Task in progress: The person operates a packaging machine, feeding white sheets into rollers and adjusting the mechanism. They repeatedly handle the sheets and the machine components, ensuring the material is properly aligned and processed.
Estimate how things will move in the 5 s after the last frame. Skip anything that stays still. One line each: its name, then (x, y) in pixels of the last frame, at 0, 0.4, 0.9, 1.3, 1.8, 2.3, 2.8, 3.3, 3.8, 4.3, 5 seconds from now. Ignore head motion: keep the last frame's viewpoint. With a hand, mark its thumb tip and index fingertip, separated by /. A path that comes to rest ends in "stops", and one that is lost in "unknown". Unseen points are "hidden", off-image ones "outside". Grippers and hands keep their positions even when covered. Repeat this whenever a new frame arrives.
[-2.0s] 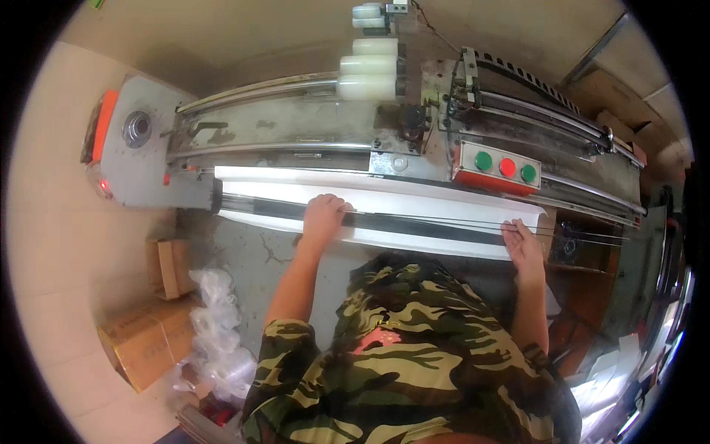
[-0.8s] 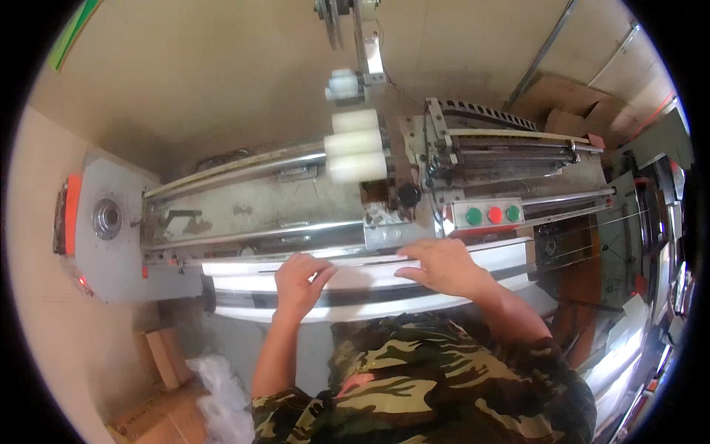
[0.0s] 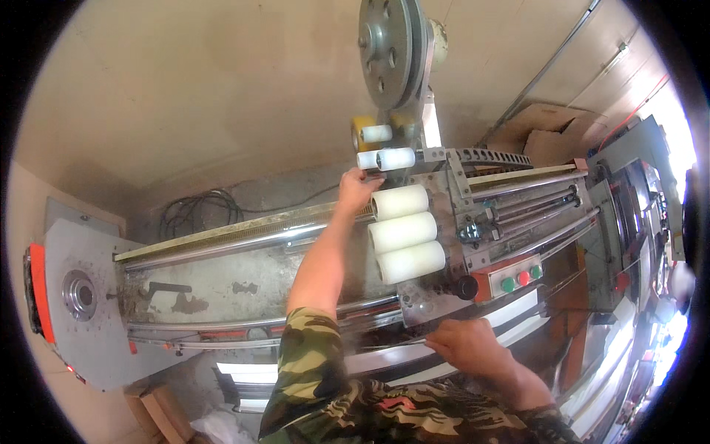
thin black rod: (444, 336) (445, 351) (482, 317) (489, 255) (468, 237) (472, 238) (471, 224) (455, 222) (470, 222) (482, 213) (474, 218)
left hand: (381, 183)/(372, 177) (381, 223)/(384, 219) (360, 248)/(359, 240) (411, 239)/(404, 235) (421, 239)/(410, 227) (402, 237)/(396, 228) (401, 238)/(393, 237) (378, 234)/(377, 228) (394, 227)/(394, 218) (390, 229)/(389, 222) (385, 228)/(388, 212)
right hand: (432, 345)/(435, 342) (427, 361)/(429, 355) (464, 323)/(463, 319) (476, 259)/(475, 256) (455, 241)/(455, 239) (458, 239)/(457, 236) (454, 228)/(453, 222) (446, 226)/(455, 222) (457, 225)/(458, 219) (489, 228)/(495, 216) (527, 283)/(537, 264)

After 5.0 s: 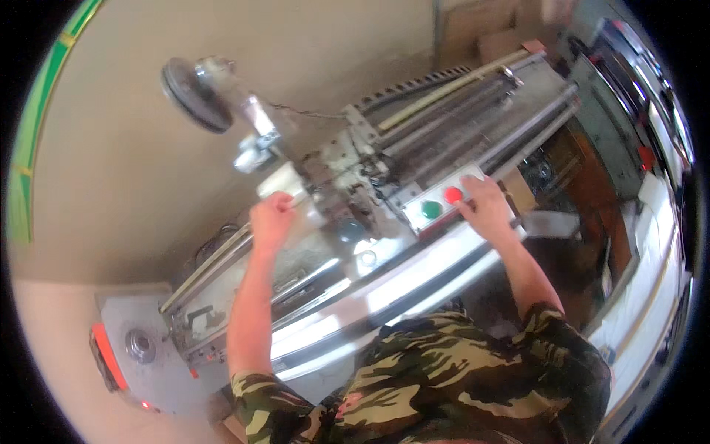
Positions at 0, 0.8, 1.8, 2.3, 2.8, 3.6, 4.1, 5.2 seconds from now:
thin black rod: (372, 163) (367, 162) (370, 164) (380, 149) (384, 153) (379, 155) (366, 168) (366, 168)
left hand: (290, 211)/(287, 199) (299, 218)/(288, 198) (300, 235)/(296, 214) (295, 240)/(290, 217) (298, 239)/(294, 217) (309, 229)/(296, 212) (234, 160)/(230, 156) (239, 159)/(238, 156)
right hand: (460, 200)/(464, 175) (357, 171)/(360, 165) (364, 183)/(352, 161) (460, 228)/(449, 215) (453, 249)/(433, 228) (327, 203)/(342, 171) (332, 199)/(346, 174) (336, 199)/(350, 173)

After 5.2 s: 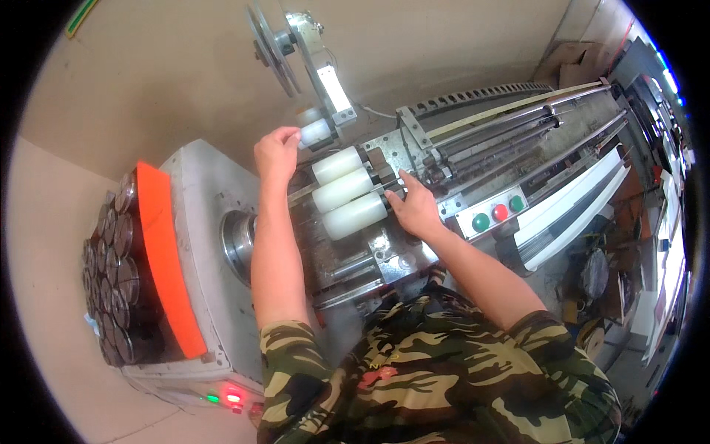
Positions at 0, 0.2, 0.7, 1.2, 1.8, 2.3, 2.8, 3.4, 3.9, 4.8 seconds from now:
thin black rod: (422, 170) (422, 170) (422, 170) (422, 170) (422, 170) (422, 170) (422, 170) (422, 170) (422, 170) (387, 170)
left hand: (298, 135)/(296, 132) (298, 135)/(296, 131) (298, 135)/(297, 132) (298, 135)/(298, 132) (303, 135)/(301, 132) (305, 135)/(304, 130) (306, 134)/(305, 129) (309, 133)/(308, 129) (311, 186)/(303, 162) (310, 220)/(319, 192)

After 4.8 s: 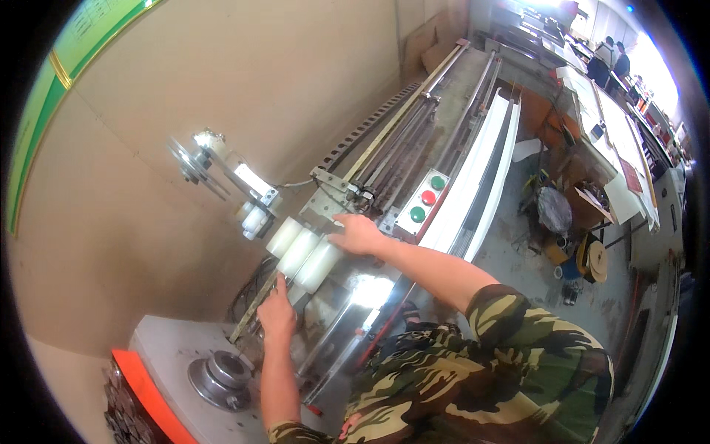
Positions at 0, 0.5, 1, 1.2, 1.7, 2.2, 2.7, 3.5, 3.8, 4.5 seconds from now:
thin black rod: (324, 228) (316, 227) (317, 232) (313, 232) (313, 231) (311, 244) (309, 255) (302, 263) (302, 262) (301, 268)
left hand: (282, 302)/(277, 273) (279, 303)/(281, 278) (277, 304)/(278, 286) (272, 299)/(275, 295) (276, 294)/(279, 308) (282, 297)/(284, 309) (279, 295)/(285, 309) (271, 309)/(275, 323) stops

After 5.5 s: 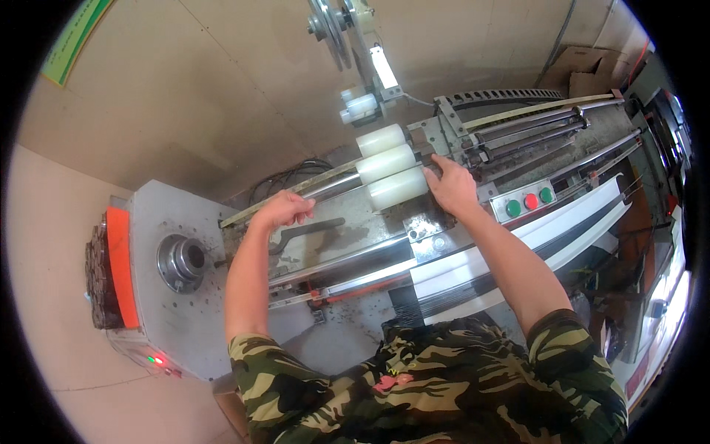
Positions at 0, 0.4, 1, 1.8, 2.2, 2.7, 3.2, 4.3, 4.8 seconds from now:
thin black rod: (366, 184) (365, 185) (364, 185) (363, 186) (363, 186) (360, 188) (357, 188) (352, 190) (349, 190)

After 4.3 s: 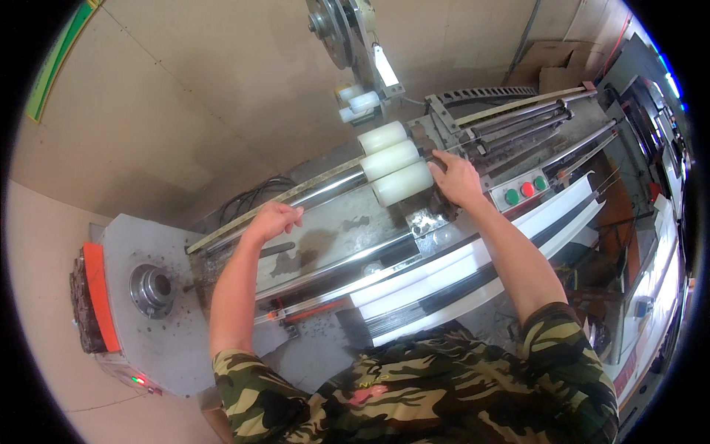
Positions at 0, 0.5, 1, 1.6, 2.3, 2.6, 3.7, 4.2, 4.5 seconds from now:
thin black rod: (351, 191) (348, 191) (347, 192) (343, 193) (339, 196) (338, 198) (332, 201) stops
left hand: (302, 210)/(296, 225) (303, 210)/(296, 225) (303, 211)/(297, 226) (302, 212)/(295, 226) (299, 212)/(293, 227) (297, 215)/(291, 229) (292, 221)/(286, 232) stops

